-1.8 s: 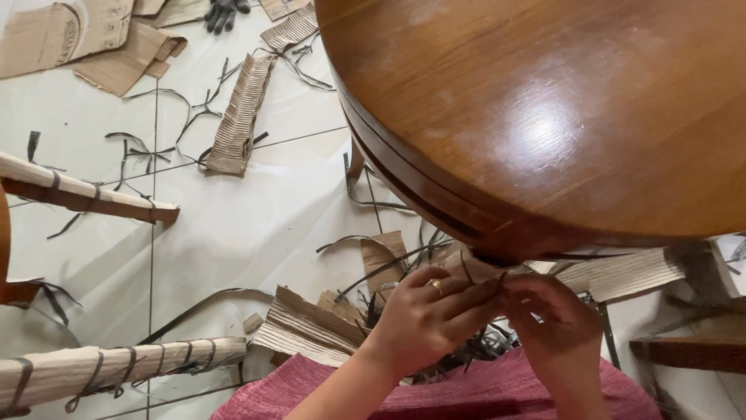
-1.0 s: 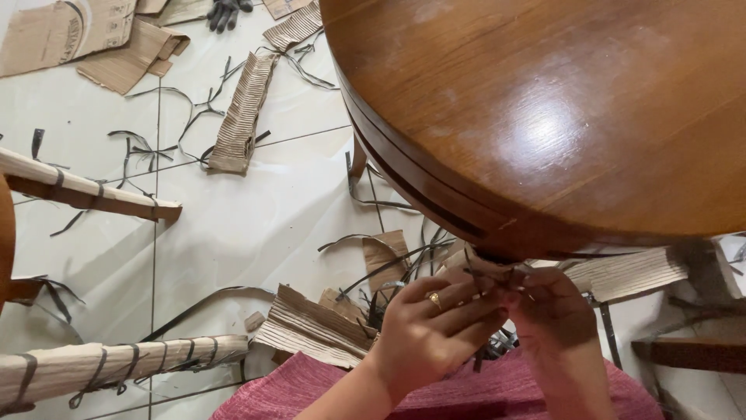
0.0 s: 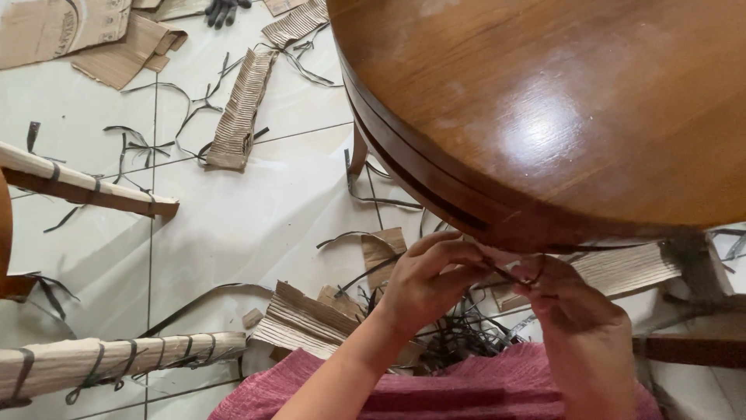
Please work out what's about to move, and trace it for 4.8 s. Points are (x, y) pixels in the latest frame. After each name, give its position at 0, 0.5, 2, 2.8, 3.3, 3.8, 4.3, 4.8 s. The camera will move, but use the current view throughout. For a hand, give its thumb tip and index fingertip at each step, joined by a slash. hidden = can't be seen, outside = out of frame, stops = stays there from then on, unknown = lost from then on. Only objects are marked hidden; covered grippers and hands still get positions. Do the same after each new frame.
black plastic tie string: (511, 275) (522, 278) (500, 262) (523, 279) (524, 282) (505, 273) (497, 263) (500, 265)
left hand: (483, 264)/(484, 269) (480, 268)/(477, 267) (472, 262)/(468, 257) (505, 275)/(503, 267) (505, 280)/(508, 275) (498, 276)/(497, 271) (489, 277)/(495, 267) (488, 273)/(475, 249)
right hand: (529, 297)/(534, 300) (578, 314)/(560, 300) (522, 257)/(531, 265) (522, 310)/(525, 304) (531, 314)/(561, 272) (514, 277)/(533, 275) (519, 270)/(507, 270) (529, 275)/(503, 273)

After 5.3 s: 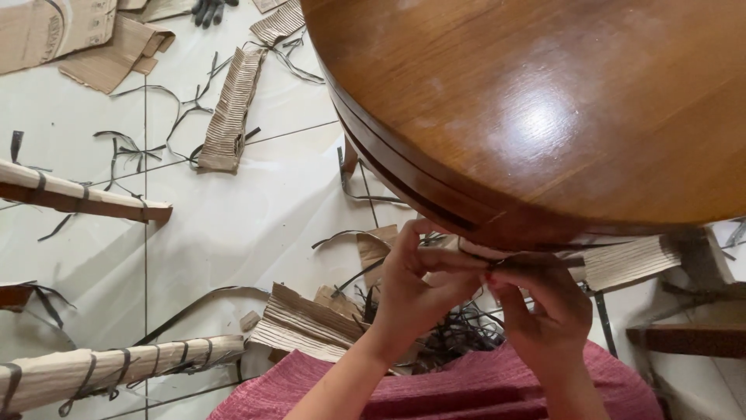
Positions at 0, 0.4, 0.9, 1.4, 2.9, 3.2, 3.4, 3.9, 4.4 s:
left hand: (483, 280)/(455, 233) (479, 279)/(445, 263) (464, 272)/(446, 274) (480, 274)/(449, 262) (476, 285)/(440, 251) (454, 271)/(417, 258) (426, 283)/(414, 255) (427, 387)/(429, 376) (424, 365)/(422, 363)
right hand: (496, 271)/(492, 277) (489, 277)/(494, 280) (498, 273)/(507, 274) (492, 273)/(495, 273) (493, 287)/(488, 288) (524, 276)/(543, 261) (499, 287)/(501, 282) (481, 367)/(485, 350) (483, 403)/(491, 398)

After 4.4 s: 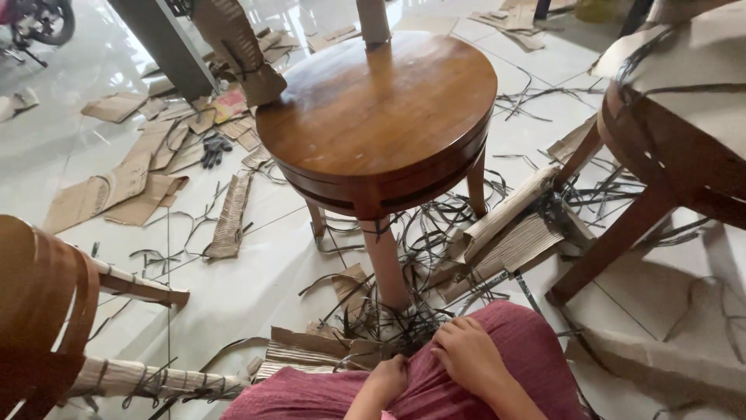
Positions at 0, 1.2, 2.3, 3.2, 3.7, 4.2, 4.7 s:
round wooden chair with cardboard-wrapped legs: (33, 297) (33, 297) outside outside outside outside outside
left hand: (404, 367)/(405, 370) outside outside outside outside outside outside

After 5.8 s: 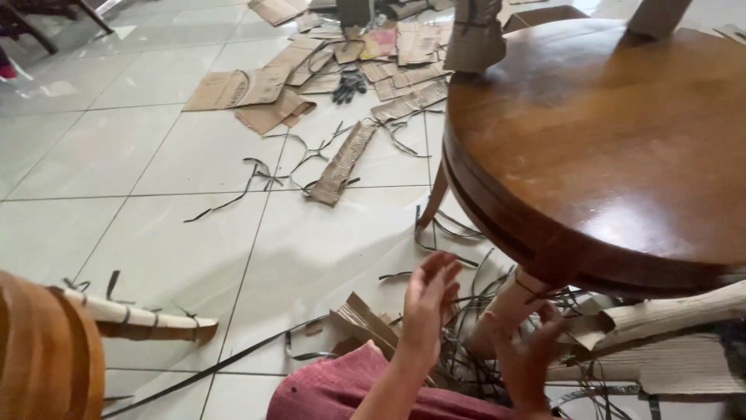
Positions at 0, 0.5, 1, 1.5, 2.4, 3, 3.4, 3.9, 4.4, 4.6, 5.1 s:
round wooden chair with cardboard-wrapped back posts: (618, 152) (614, 158) (597, 170) (510, 166) (338, 208) (306, 235) (292, 264) (294, 259) (305, 250) (297, 244) (290, 247)
left hand: (440, 271)/(449, 257) (446, 192)/(458, 188) (427, 214)/(439, 201) (374, 257)/(385, 245) (298, 348)/(304, 316) (272, 405)/(275, 371) outside/(272, 409) outside/(280, 414) outside/(292, 403) (306, 415)/(293, 399) outside
right hand: (494, 319)/(543, 309) (482, 315)/(528, 307) (469, 332)/(503, 318) (458, 355)/(479, 335) (424, 354)/(427, 332) (413, 370)/(428, 324) (417, 381)/(409, 362) (418, 385)/(404, 385) (409, 378)/(406, 370) (435, 399)/(444, 346) outside/(443, 401)

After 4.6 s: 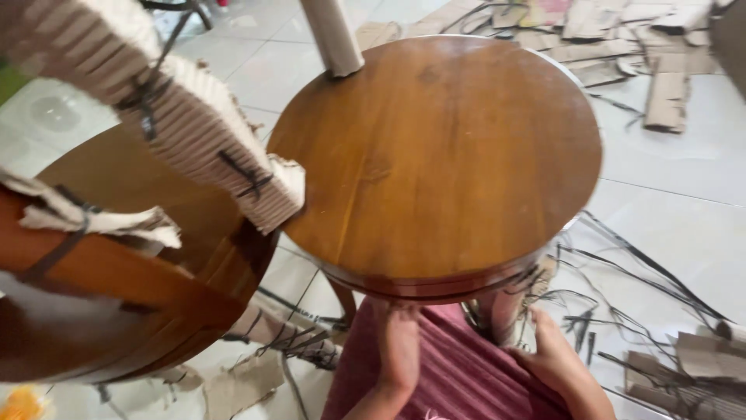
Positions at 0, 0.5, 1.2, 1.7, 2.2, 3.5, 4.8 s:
round wooden chair with cardboard-wrapped back posts: (435, 163) (426, 166) (426, 166) (426, 166) (426, 166) (426, 166) (447, 154)
round wooden chair with cardboard-wrapped legs: (128, 257) (128, 257) (128, 257) (128, 257) (128, 257) (147, 291) (146, 293)
left hand: (402, 298)/(395, 283) (459, 354)/(467, 347) (458, 410)/(459, 387) unknown
right hand: (505, 349)/(528, 310) (502, 375)/(510, 357) (475, 365)/(493, 360) outside (483, 359)/(499, 376) (279, 415)/(281, 414) (484, 358)/(508, 327)

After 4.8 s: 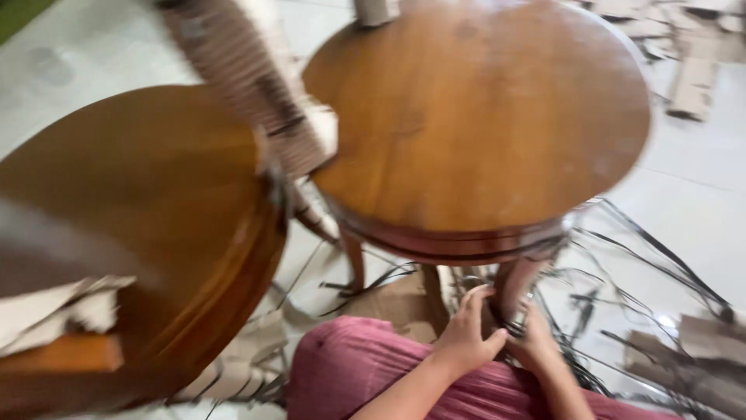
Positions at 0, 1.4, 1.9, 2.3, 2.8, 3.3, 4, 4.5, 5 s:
round wooden chair with cardboard-wrapped back posts: (472, 123) (402, 137) (390, 141) (387, 156) (404, 151) (405, 152) (413, 144) (455, 143) (442, 153)
folded corrugated cardboard piece: (449, 292) (455, 295) (467, 295) (450, 319) (426, 307) (424, 293) stops
left hand: (500, 328)/(492, 290) (472, 362)/(467, 330) (497, 389)/(509, 347) (493, 383)/(496, 364) (465, 381)/(461, 372) (468, 332)/(431, 303) (365, 275)/(372, 284) (378, 266)/(395, 278) (460, 368)/(442, 356)
right hand: (493, 330)/(518, 302) (487, 296)/(507, 276) (493, 293)/(511, 268) (464, 320)/(481, 313) (461, 340)/(479, 332) (482, 324)/(490, 304) (553, 228)/(550, 240) (546, 296)/(539, 282) (498, 341)/(491, 333)

